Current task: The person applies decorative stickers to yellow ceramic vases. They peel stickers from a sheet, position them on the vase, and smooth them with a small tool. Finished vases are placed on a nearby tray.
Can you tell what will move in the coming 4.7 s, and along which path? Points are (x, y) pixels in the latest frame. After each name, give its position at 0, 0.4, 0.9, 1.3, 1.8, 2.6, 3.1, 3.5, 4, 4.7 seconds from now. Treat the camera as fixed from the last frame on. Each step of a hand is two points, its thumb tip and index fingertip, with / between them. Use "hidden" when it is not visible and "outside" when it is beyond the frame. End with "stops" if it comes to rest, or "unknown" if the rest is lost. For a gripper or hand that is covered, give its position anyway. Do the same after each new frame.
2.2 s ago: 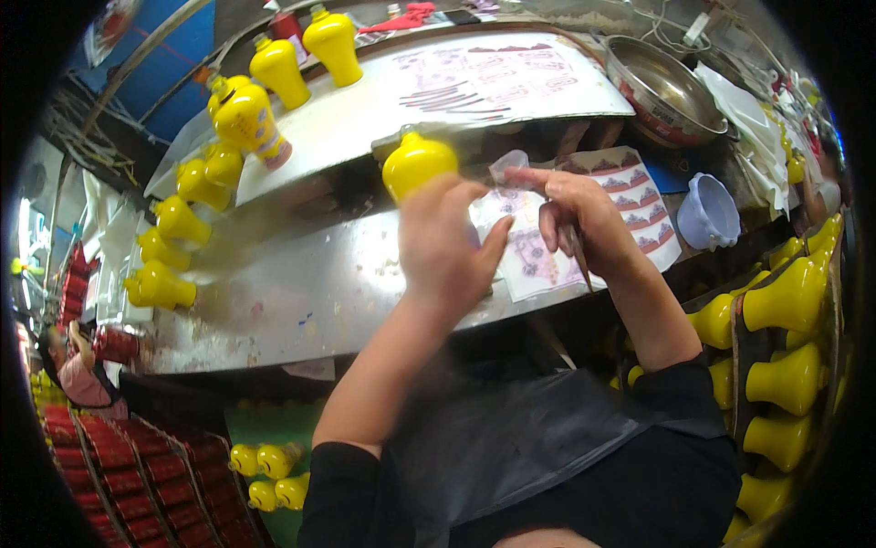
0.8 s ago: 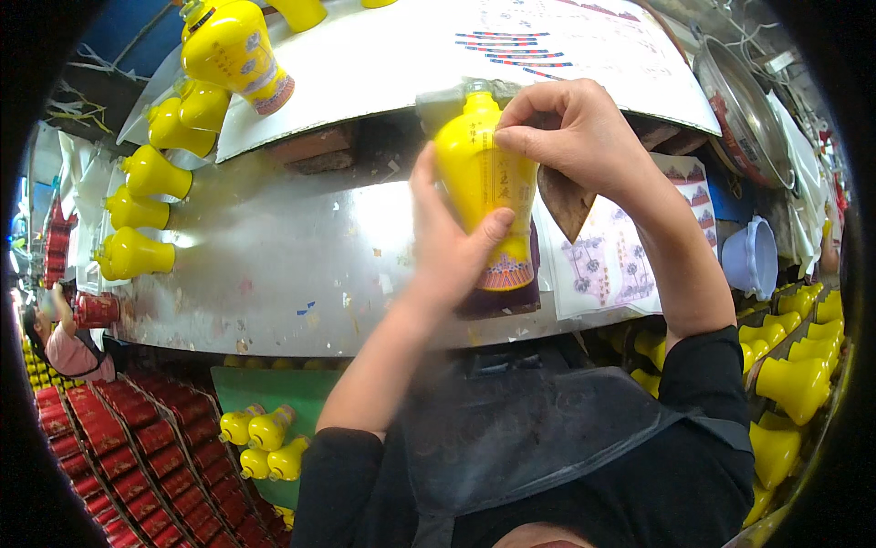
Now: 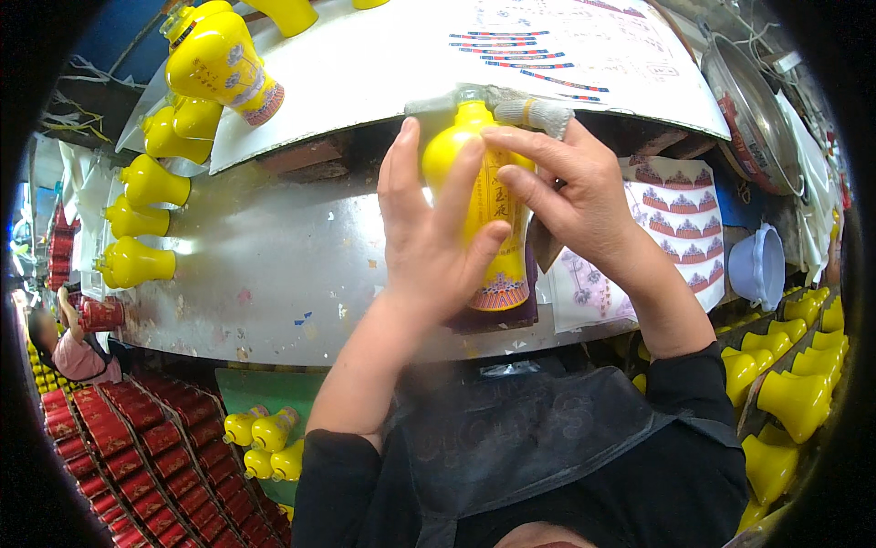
flat brown scraper: (546, 244) (547, 242) (548, 290) (540, 294) (544, 298) (546, 299) (544, 298) (543, 296) (551, 253) (549, 247)
clear calligraphy sticker: (500, 199) (492, 195) (490, 185) (490, 180) (491, 185) stops
left hand: (505, 225)/(458, 141) (508, 223)/(449, 139) (460, 243)/(419, 181) (478, 230)/(419, 173) (484, 237)/(419, 170) (489, 243)/(420, 171) (488, 239)/(419, 172) (488, 239)/(419, 172) (500, 216)/(465, 142) (502, 208)/(450, 144)
right hand: (511, 175)/(492, 134) (504, 178)/(482, 128) (520, 233)/(537, 147) (510, 223)/(534, 151) (509, 235)/(535, 151) (512, 239)/(540, 150) (511, 233)/(539, 150) (509, 236)/(540, 149) (516, 192)/(498, 139) (503, 198)/(489, 136)

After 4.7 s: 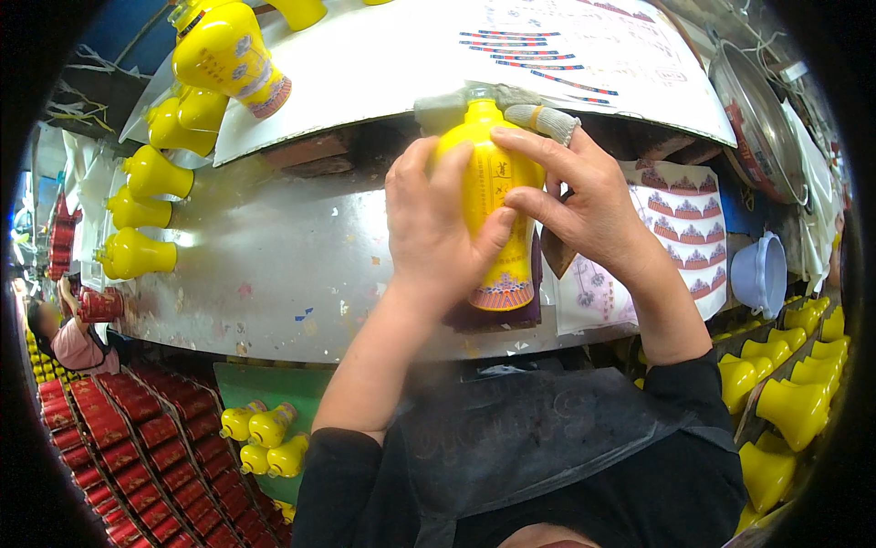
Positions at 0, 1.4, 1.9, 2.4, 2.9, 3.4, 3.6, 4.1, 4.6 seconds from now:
flat brown scraper: (556, 248) hidden (570, 283) (555, 294) (535, 215) (543, 115) (526, 118) (540, 107) (497, 264)
left hand: (509, 208)/(459, 142) (460, 202)/(424, 147) (465, 243)/(430, 182) (472, 245)/(432, 183) (494, 247)/(428, 175) (477, 150)/(452, 129) (462, 138)/(455, 126) (474, 127)/(466, 124) (438, 119)/(456, 117)
right hand: (511, 198)/(498, 135) (555, 178)/(533, 161) (545, 218)/(540, 193) (520, 239)/(522, 179) (542, 224)/(545, 184) (544, 112)/(544, 77) (530, 104)/(526, 80) (542, 117)/(535, 88) (485, 328)/(458, 311)

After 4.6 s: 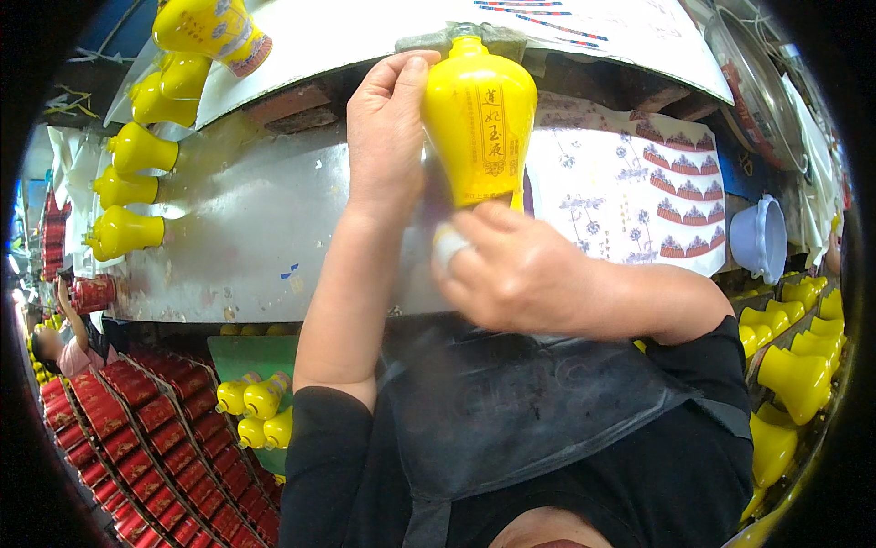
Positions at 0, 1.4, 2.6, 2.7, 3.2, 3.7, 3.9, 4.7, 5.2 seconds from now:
flat brown scraper: (486, 204) (555, 119) (551, 230) (553, 230) (553, 224) (568, 140) (493, 154) (467, 48) (497, 24)
left hand: (419, 59)/(438, 57) (427, 70)/(443, 57) (471, 166)/(401, 113) (462, 166)/(413, 107) (468, 169)/(414, 105) (419, 156)/(416, 104) (387, 141)/(416, 107) (495, 126)/(419, 61) (445, 60)/(426, 42)
right hand: (476, 274)/(446, 255) (567, 98)/(542, 81) (503, 183)/(530, 77) (504, 182)/(529, 80) (504, 185)/(526, 80) (567, 112)/(544, 84) (527, 167)/(503, 147) (465, 31)/(453, 18) (502, 16)/outside

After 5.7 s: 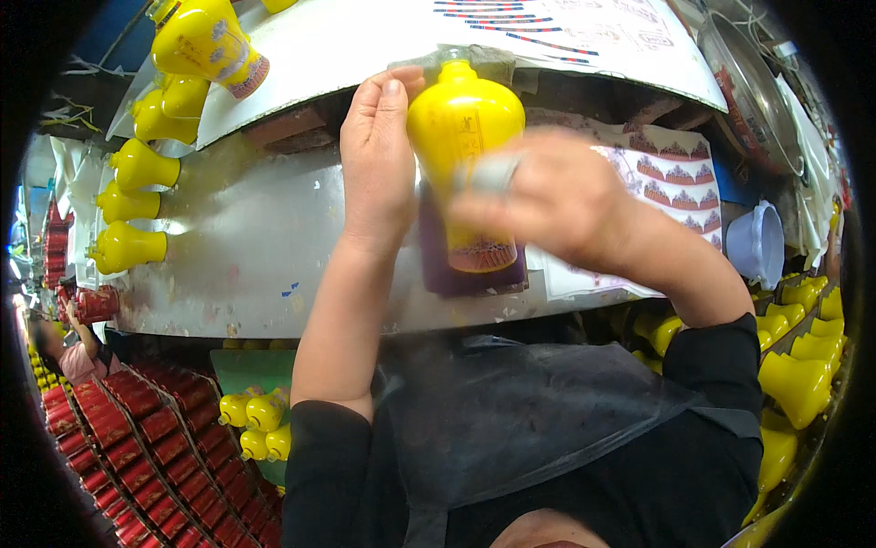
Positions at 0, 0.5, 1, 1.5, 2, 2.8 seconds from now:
yellow ceramic vase: (469, 156) (469, 164) (466, 158) (466, 161) (466, 161) (449, 156)
flat brown scraper: (491, 134) (492, 215) (495, 173) (511, 160) (504, 192) hidden
clear calligraphy sticker: (469, 144) (448, 155) (433, 152) (454, 156) (498, 142) hidden
left hand: (391, 81)/(421, 73) (413, 110)/(412, 93) (485, 198)/(387, 133) (490, 252)/(454, 169) (469, 240)/(465, 188) (465, 248)/(415, 177)
right hand: (489, 198)/(459, 204) (523, 215)/(511, 200) (512, 181)/(509, 152) (517, 168)/(524, 133) (527, 215)/(522, 203) (602, 277)/(604, 272)

